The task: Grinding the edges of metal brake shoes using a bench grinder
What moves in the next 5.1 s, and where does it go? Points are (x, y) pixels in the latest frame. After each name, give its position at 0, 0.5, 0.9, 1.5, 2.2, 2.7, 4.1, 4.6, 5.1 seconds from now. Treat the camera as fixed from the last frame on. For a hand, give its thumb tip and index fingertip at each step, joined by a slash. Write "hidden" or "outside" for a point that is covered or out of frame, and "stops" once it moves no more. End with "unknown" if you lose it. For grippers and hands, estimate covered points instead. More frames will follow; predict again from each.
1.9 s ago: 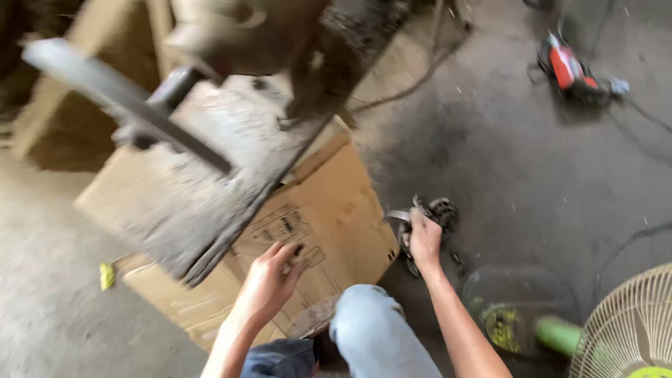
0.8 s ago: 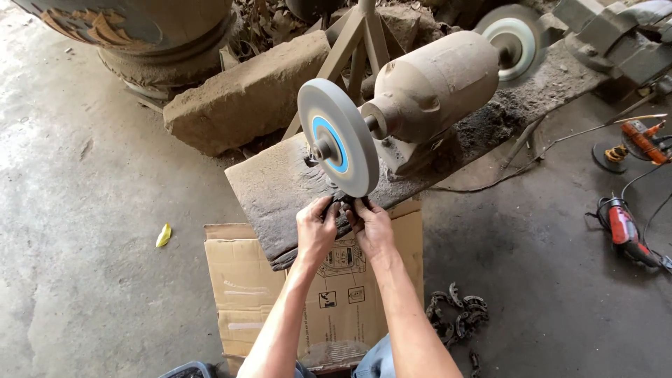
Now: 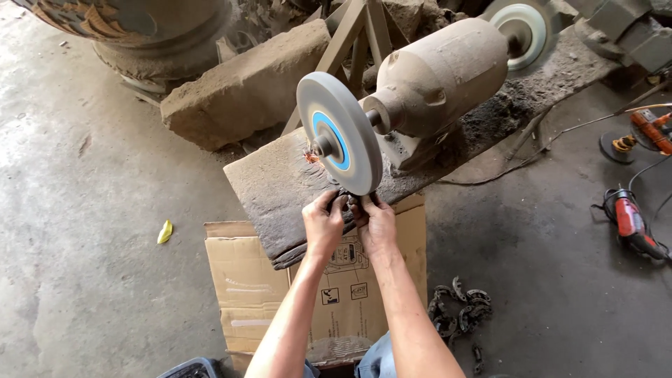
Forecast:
curved metal brake shoe: (350, 196) (352, 197) (336, 199) (341, 197) (333, 199) (335, 197) (329, 196) (327, 196) (321, 203)
left hand: (338, 195)/(342, 190) (342, 197)/(346, 191) (328, 207)/(330, 199) (334, 206)/(334, 200) (321, 209)/(322, 202) (330, 211)/(329, 201) (325, 210)/(327, 202) (319, 211)/(319, 204) (306, 218)/(308, 208)
right hand: (361, 191)/(363, 189) (363, 188)/(366, 184) (347, 194)/(348, 189) (350, 190)/(352, 191) (340, 196)/(341, 193) (342, 194)/(343, 193) (337, 194)/(337, 196) (333, 194)/(334, 193) (326, 203)/(328, 197)

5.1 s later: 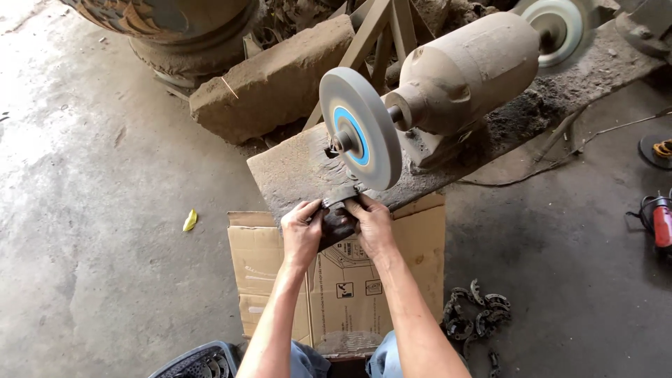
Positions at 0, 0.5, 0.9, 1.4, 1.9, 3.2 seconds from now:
curved metal brake shoe: (339, 197) (366, 196) (373, 192) (377, 193) (362, 194) (348, 199)
left hand: (323, 211)/(326, 201) (354, 204)/(353, 193) (361, 191)/(363, 186) (364, 195)/(367, 195) (355, 207)/(359, 205) (335, 217)/(338, 207)
right hand: (344, 197)/(346, 192) (377, 197)/(379, 194) (384, 190)/(387, 189) (389, 191)/(386, 192) (372, 183)/(371, 187) (355, 196)/(356, 195)

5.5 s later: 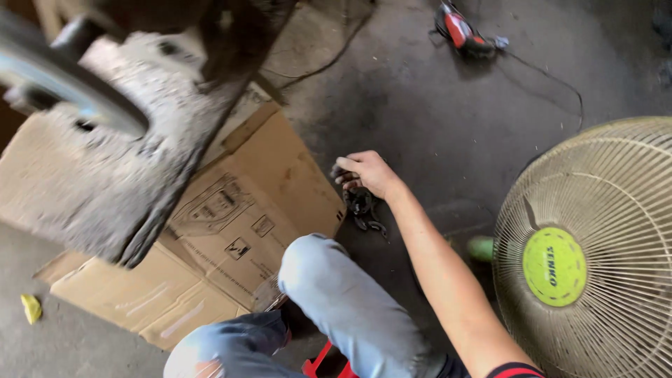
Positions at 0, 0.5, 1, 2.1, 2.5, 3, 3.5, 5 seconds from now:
curved metal brake shoe: hidden (387, 204) (385, 198) (164, 144) (159, 144) (157, 143) (146, 143) (140, 154)
right hand: (338, 165)/(336, 170) (379, 202)/(387, 201) (381, 198)/(384, 200) (176, 141)/(179, 137) (173, 134)/(175, 130) (161, 130)/(166, 126) (156, 132)/(160, 128) (157, 145)/(156, 134)

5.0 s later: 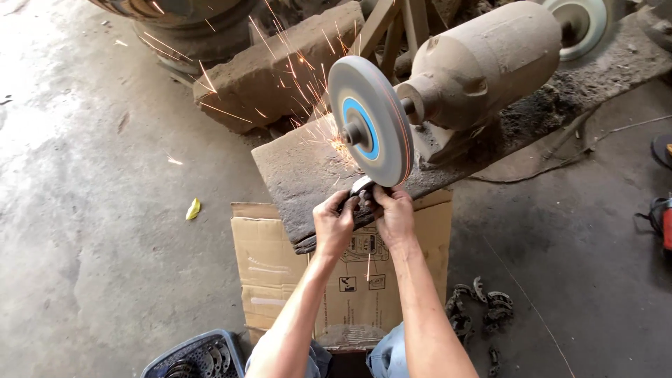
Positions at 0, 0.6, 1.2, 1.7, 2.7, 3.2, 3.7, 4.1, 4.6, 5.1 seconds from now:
curved metal brake shoe: (361, 187) (367, 189) (365, 187) (381, 189) (355, 183) stops
left hand: (354, 197)/(357, 192) (366, 199)/(366, 193) (362, 203)/(362, 194) (374, 187)/(375, 181) (347, 200)/(350, 194) (349, 196)/(351, 189) (342, 200)/(343, 192) stops
right hand: (373, 185)/(376, 178) (381, 181)/(382, 179) (376, 184)/(376, 181) (392, 177)/(395, 172) (362, 181)/(362, 182) (367, 182)/(366, 183) (360, 186)/(361, 184) stops

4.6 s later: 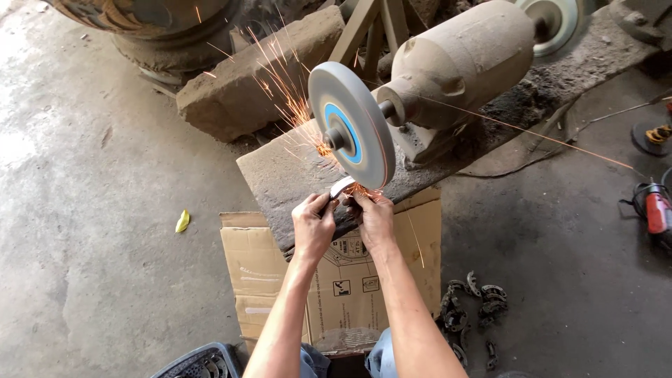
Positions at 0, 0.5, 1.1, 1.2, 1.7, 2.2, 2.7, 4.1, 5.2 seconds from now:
curved metal brake shoe: (341, 187) (339, 186) (339, 186) (337, 186) (335, 187) (340, 185) (334, 184) (367, 192) (370, 191)
left hand: (334, 201)/(336, 195) (329, 200)/(331, 194) (330, 203)/(331, 195) (327, 202)/(328, 195) (325, 203)/(324, 196) (328, 200)/(330, 194) (324, 200)/(324, 194) (358, 198)/(360, 192) (361, 190)/(361, 183)
right hand: (350, 186)/(351, 184) (347, 186)/(347, 184) (346, 187)/(346, 188) (343, 186)/(343, 187) (343, 186)/(342, 186) (347, 186)/(347, 185) (340, 185)/(339, 186) (375, 178)/(375, 180) (383, 176)/(384, 172)

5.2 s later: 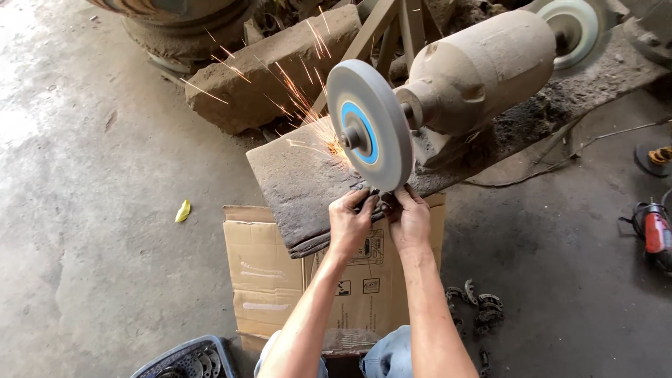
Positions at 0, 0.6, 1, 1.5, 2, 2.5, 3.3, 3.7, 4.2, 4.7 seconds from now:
curved metal brake shoe: (381, 195) (354, 193) (351, 186) (347, 187) (351, 189) (344, 187) (350, 189) (362, 195) (382, 196) (359, 198)
left hand: (373, 194)/(373, 188) (339, 210)/(341, 199) (340, 200)/(341, 194) (334, 201)/(335, 194) (343, 207)/(344, 197) (333, 205)/(333, 196) (340, 204)/(339, 195) (350, 206)/(350, 197) (368, 195)/(370, 193) (356, 216)/(359, 212)
right hand: (395, 181)/(395, 177) (363, 193)/(361, 189) (362, 190)/(360, 189) (354, 189)/(354, 189) (361, 189)/(358, 190) (351, 189)/(350, 188) (358, 190)/(356, 191) (369, 196)/(367, 196) (394, 193)/(388, 195) (370, 189)/(367, 193)

